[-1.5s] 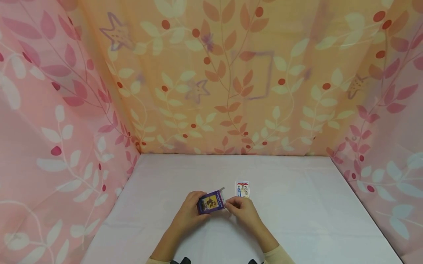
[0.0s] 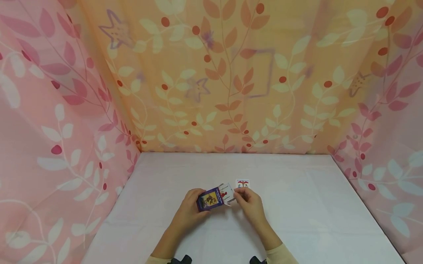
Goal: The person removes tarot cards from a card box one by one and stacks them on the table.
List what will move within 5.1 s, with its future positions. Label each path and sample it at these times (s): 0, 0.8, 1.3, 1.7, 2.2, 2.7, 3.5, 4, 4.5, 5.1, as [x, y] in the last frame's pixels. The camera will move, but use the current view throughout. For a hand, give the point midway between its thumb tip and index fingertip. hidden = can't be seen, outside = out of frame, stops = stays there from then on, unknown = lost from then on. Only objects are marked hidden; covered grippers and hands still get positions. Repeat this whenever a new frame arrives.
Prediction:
white tarot card with red-robed figure: [227, 194] [229, 192] [232, 191] [233, 190] [234, 188] [238, 186] [246, 181] [247, 183] [244, 185] [243, 189]
right hand: [233, 195] [241, 188] [244, 186] [246, 185] [248, 183] [251, 179] [258, 172] [256, 172] [252, 172] [248, 176]

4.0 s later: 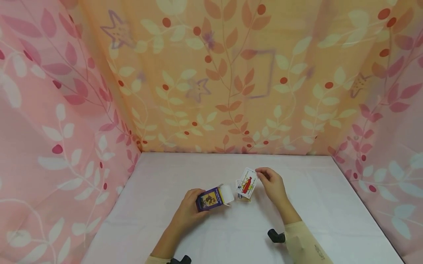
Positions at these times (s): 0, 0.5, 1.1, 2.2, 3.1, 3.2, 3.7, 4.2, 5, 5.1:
white tarot card with red-robed figure: [247, 184] [243, 185] [241, 189] stops
right hand: [256, 172] [252, 173] [249, 177] [246, 179] [247, 179] [247, 179] [247, 179] [249, 177] [240, 187] [239, 189]

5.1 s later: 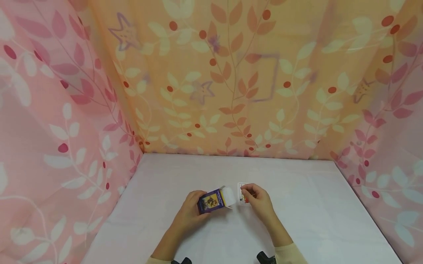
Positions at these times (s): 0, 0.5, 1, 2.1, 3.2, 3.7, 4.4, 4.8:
right hand: [241, 191] [234, 198] [232, 202] [229, 208] [228, 210] [228, 210] [231, 208] [232, 205]

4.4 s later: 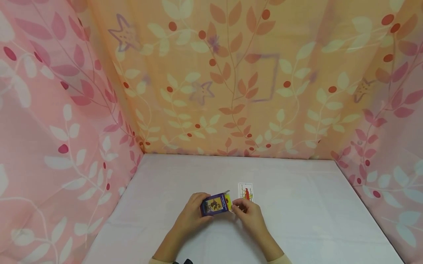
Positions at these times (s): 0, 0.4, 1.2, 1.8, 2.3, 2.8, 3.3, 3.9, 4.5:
yellow tarot card with green-clad figure: [229, 202] [229, 201] [230, 199] [232, 197] [234, 195] [237, 195] [240, 193] [245, 189] [249, 186]
right hand: [231, 208] [232, 206] [236, 201] [241, 198] [245, 197] [249, 194] [255, 191] [259, 185] [262, 179]

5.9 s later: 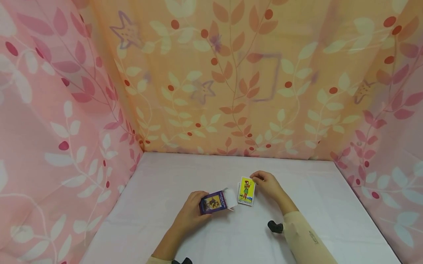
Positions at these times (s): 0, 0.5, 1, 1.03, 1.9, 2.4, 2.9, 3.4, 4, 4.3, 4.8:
right hand: [251, 179] [250, 181] [249, 181] [249, 181] [249, 181] [249, 182] [249, 181] [252, 180] [250, 185] [246, 190] [239, 199]

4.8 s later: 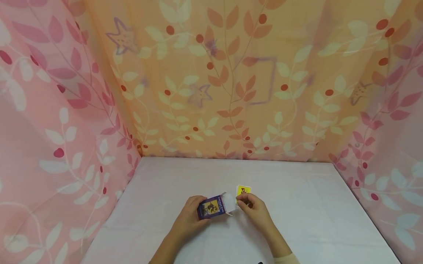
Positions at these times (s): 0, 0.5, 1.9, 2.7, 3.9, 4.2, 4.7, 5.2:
right hand: [237, 202] [233, 206] [227, 213] [226, 215] [228, 214] [230, 213] [232, 210] [233, 207]

